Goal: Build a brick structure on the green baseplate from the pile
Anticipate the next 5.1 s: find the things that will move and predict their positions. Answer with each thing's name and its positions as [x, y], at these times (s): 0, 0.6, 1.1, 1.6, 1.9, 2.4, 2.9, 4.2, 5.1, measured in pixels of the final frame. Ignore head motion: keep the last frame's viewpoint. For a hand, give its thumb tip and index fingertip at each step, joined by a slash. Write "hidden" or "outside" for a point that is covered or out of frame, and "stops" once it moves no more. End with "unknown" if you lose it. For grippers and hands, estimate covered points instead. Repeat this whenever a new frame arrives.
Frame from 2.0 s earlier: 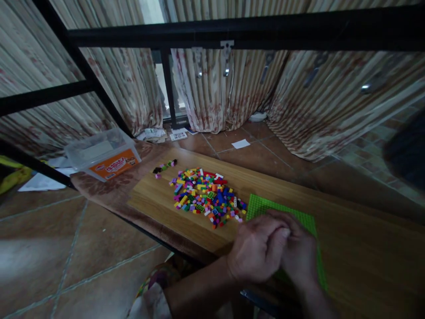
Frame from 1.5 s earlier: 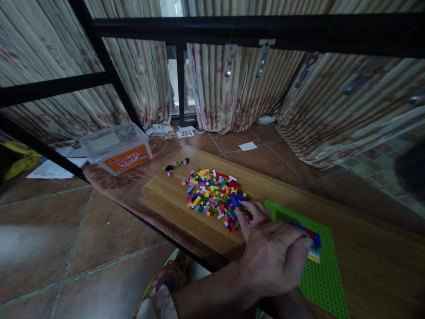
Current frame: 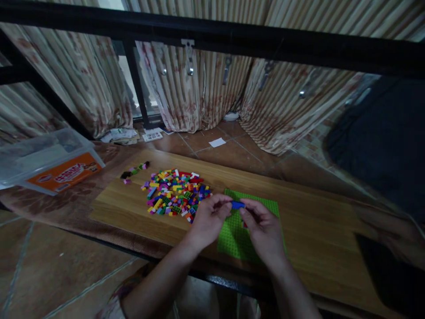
blue rectangular brick: [237, 205] [288, 206] [253, 220] [250, 218] stops
left hand: [233, 204]/[235, 202] [239, 210]/[240, 208] [243, 221]/[245, 217] [244, 222]/[247, 219] [244, 218]/[247, 217] [244, 215]/[247, 219] [246, 214]/[247, 220] [203, 189]/[208, 188] [188, 190]/[191, 187]
right hand: [242, 210]/[239, 202] [290, 211]/[289, 207] [255, 223]/[255, 218] [257, 221]/[258, 213] [264, 214]/[266, 207] [255, 216]/[261, 206] [255, 215]/[259, 205] [269, 206]/[265, 204] [266, 206]/[263, 204]

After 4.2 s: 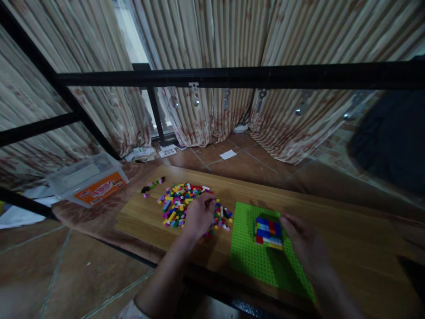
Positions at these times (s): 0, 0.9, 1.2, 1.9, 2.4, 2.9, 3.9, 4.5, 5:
orange brick: hidden hidden hidden [255, 233] [260, 236] [264, 238] stops
left hand: [214, 202]/[218, 200] [199, 202]/[203, 200] [196, 197]/[198, 195] [255, 231]/[257, 226] [261, 235]/[258, 230] [262, 240]/[261, 238] [259, 236]/[260, 242] [260, 232]/[257, 242] [261, 232]/[257, 242]
right hand: [282, 219]/[279, 217] [279, 219]/[276, 217] [286, 218]/[283, 216] [288, 219]/[283, 215] [266, 248]/[265, 239] [266, 243]/[265, 241] [269, 243]/[268, 240] [268, 233]/[277, 218] [266, 232]/[275, 218]

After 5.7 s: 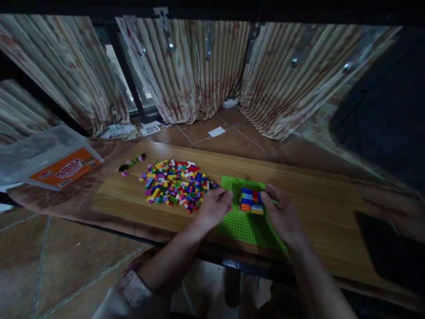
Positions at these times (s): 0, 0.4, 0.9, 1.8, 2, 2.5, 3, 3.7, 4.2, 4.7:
small purple brick: hidden hidden hidden [221, 192] [236, 195] [263, 199] [256, 201] [261, 202] [253, 207] [253, 208]
left hand: [232, 192]/[232, 201] [186, 161]/[190, 168] [179, 166]/[181, 173] [223, 193]/[224, 194] [234, 196]/[235, 198] [239, 200]/[241, 197] [241, 204]/[244, 200] [240, 204]/[243, 203] stops
right hand: [262, 193]/[264, 186] [226, 203]/[220, 198] [208, 200]/[203, 194] [224, 196]/[221, 195] [239, 198]/[236, 197] [266, 201]/[263, 202] [257, 201]/[256, 202] [262, 201]/[260, 202] [255, 204]/[255, 205] [263, 196]/[265, 196]

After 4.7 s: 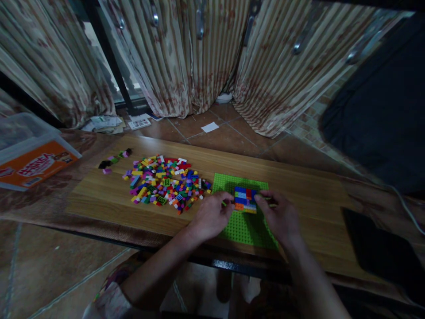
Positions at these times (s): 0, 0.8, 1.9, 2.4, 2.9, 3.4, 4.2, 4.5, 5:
yellow brick: hidden hidden hidden hidden hidden hidden hidden [137, 197] [199, 195]
left hand: [232, 204]/[236, 203] [234, 208]/[237, 204] [169, 168]/[173, 165] [129, 160]/[133, 157] [122, 163]/[128, 162] [117, 163]/[125, 162] [106, 162]/[115, 162] [105, 161]/[113, 159] [118, 162]/[125, 160]
right hand: [256, 196]/[258, 195] [247, 198]/[253, 194] [214, 204]/[211, 199] [198, 196]/[198, 188] [182, 196]/[181, 189] [166, 187]/[166, 181] [160, 190]/[158, 190] [141, 200]/[137, 195] [146, 190]/[142, 189]

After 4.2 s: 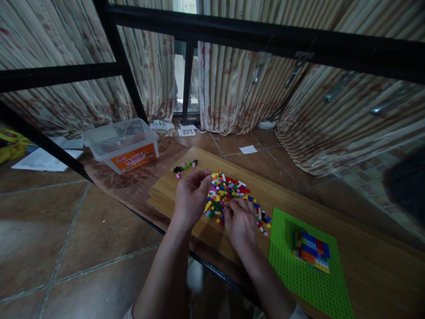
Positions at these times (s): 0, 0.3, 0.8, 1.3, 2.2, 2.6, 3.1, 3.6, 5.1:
yellow brick: hidden [204, 206] [270, 227] [369, 257] [332, 261] stops
left hand: [216, 177]/[217, 177] [215, 176]/[213, 173] [225, 179]/[220, 176] [291, 231]/[291, 229] [325, 285]/[324, 261] [325, 285]/[324, 263] [321, 284]/[320, 262] [305, 249]/[303, 238] [243, 194]/[242, 190]
right hand: [228, 207]/[224, 206] [208, 210]/[205, 205] [227, 206]/[221, 204] [374, 262]/[361, 256] [335, 262]/[327, 260] [336, 260]/[330, 259] [333, 259]/[332, 257] [342, 250]/[333, 256] [253, 241]/[248, 234]

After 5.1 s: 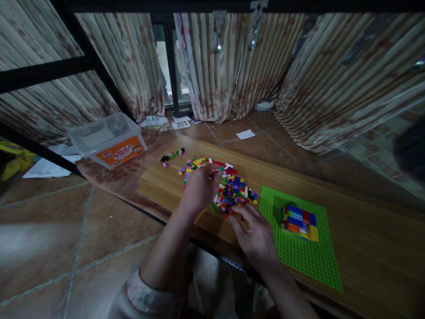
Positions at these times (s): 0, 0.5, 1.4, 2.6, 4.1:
small white brick: hidden [224, 209] [249, 206] stops
small red brick: hidden [231, 214] [251, 206] [230, 209] [230, 209]
left hand: [221, 173]/[222, 170] [218, 176]/[221, 177] [255, 201]/[243, 210] [223, 202]/[231, 198] [229, 192]/[232, 190]
right hand: [234, 216]/[230, 211] [225, 209]/[225, 207] [249, 208]/[245, 203] [249, 212]/[244, 200] [255, 204]/[247, 200]

